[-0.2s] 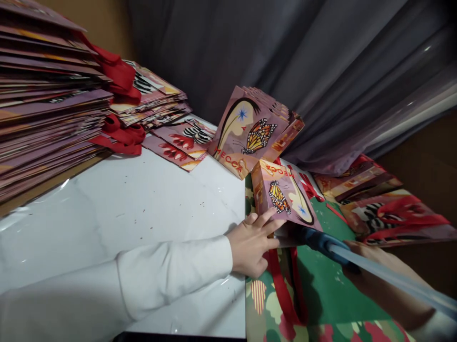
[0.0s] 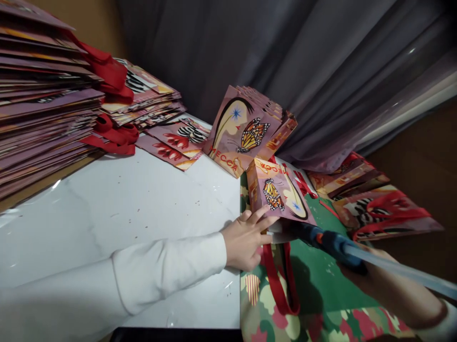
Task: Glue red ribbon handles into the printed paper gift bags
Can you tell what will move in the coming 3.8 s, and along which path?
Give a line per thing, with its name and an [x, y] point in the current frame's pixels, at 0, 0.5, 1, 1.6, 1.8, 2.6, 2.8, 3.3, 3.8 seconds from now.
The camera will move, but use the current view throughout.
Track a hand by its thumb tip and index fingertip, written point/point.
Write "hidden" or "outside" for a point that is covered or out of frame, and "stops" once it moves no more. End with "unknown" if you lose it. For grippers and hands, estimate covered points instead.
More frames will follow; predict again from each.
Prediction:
blue hot glue gun: [330, 243] [353, 257] [299, 235] [302, 233] [306, 234] [329, 241] [332, 241] [337, 240] [331, 239]
left hand: [260, 255]/[270, 241] [252, 249]/[272, 240] [250, 244]/[277, 241] [250, 245]/[278, 241] [249, 245]/[279, 240] [252, 249]/[274, 241] [252, 250]/[273, 240] [255, 254]/[269, 242] [255, 255]/[269, 244]
right hand: [347, 262]/[348, 271] [341, 274]/[331, 262] [308, 253]/[307, 249] [309, 250]/[304, 240] [313, 251]/[309, 243] [330, 256]/[324, 245] [334, 256]/[327, 242] [340, 255]/[335, 243] [334, 254]/[328, 242]

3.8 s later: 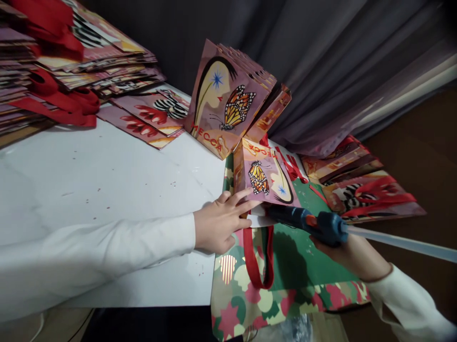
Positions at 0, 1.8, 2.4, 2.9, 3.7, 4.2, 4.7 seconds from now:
blue hot glue gun: [313, 222] [345, 236] [311, 229] [320, 228] [328, 227] [331, 234] [331, 234]
printed gift bag with red handle: [266, 178] [262, 177] [267, 177] [267, 179] [272, 178] [272, 178] [274, 183]
left hand: [232, 237]/[249, 227] [239, 239]/[249, 226] [236, 236]/[250, 225] [234, 232]/[251, 223] [245, 207]/[251, 209] [249, 208]/[250, 209] [245, 207]/[245, 211]
right hand: [313, 236]/[310, 225] [335, 260]/[331, 237] [313, 254]/[308, 238] unknown

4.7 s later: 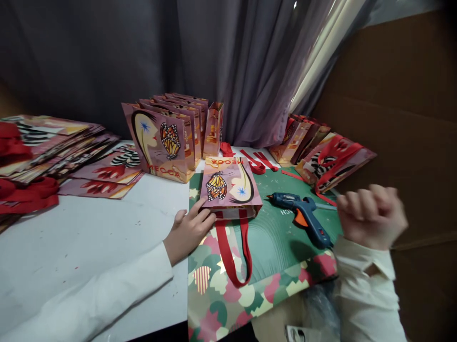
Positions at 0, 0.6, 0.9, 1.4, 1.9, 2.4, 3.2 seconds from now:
left hand: [207, 219]/[211, 221] [206, 214]/[216, 208] [207, 213]/[219, 210] [228, 221]/[232, 205] [229, 222]/[230, 209] [225, 220]/[228, 208] [212, 220]/[221, 209]
right hand: [374, 187]/[372, 210] [249, 221]/[240, 213] [248, 215]/[241, 206] [246, 223]/[239, 214] [247, 222]/[238, 214] [231, 212]/[230, 210] [252, 213]/[244, 207]

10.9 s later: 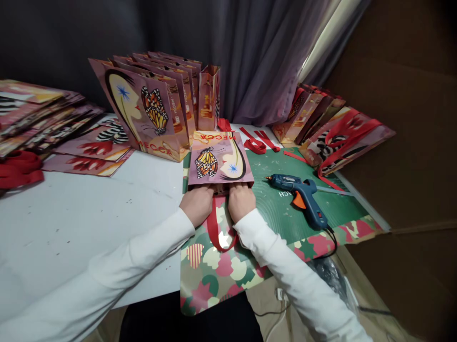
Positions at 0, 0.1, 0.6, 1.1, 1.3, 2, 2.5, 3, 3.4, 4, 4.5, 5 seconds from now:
left hand: [209, 194]/[210, 195] [207, 195]/[209, 196] [205, 197]/[209, 194] [206, 197]/[211, 193] [206, 197]/[212, 194] [209, 198]/[213, 193] [209, 197]/[214, 191] [209, 197]/[211, 197] [208, 197]/[210, 197] [213, 197]/[220, 186] [212, 198]/[215, 195] [211, 198]/[214, 194]
right hand: [232, 191]/[229, 189] [234, 191]/[231, 190] [232, 194]/[232, 194] [234, 197]/[234, 197] [237, 197]/[237, 194] [244, 200]/[237, 196] [248, 198]/[246, 194] [249, 202]/[240, 189] [250, 202]/[241, 189] [230, 200]/[228, 194] [249, 199]/[244, 192] [250, 209]/[247, 199]

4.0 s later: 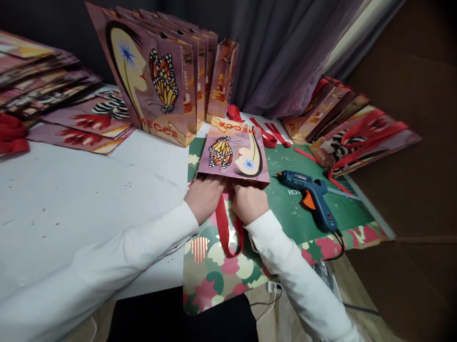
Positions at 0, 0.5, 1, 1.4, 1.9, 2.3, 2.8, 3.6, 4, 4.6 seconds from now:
printed gift bag with red handle: [233, 153] [235, 154] [237, 156] [229, 161] [235, 151] [235, 154] [237, 150] [239, 151] [237, 153] [236, 154]
left hand: [221, 188]/[228, 177] [219, 190]/[221, 186] [219, 189]/[221, 185] [207, 200]/[215, 190] [208, 180]/[209, 181] [205, 174]/[204, 180] [206, 177]/[216, 177] [208, 178]/[213, 178] [207, 180]/[220, 171] [207, 199]/[230, 185]
right hand: [239, 193]/[235, 186] [258, 194]/[252, 186] [259, 204]/[255, 193] [252, 203]/[246, 195] [260, 196]/[260, 188] [274, 184]/[268, 182] [255, 181]/[245, 175] [252, 186]/[243, 180] [248, 188]/[241, 180] [247, 189]/[240, 182]

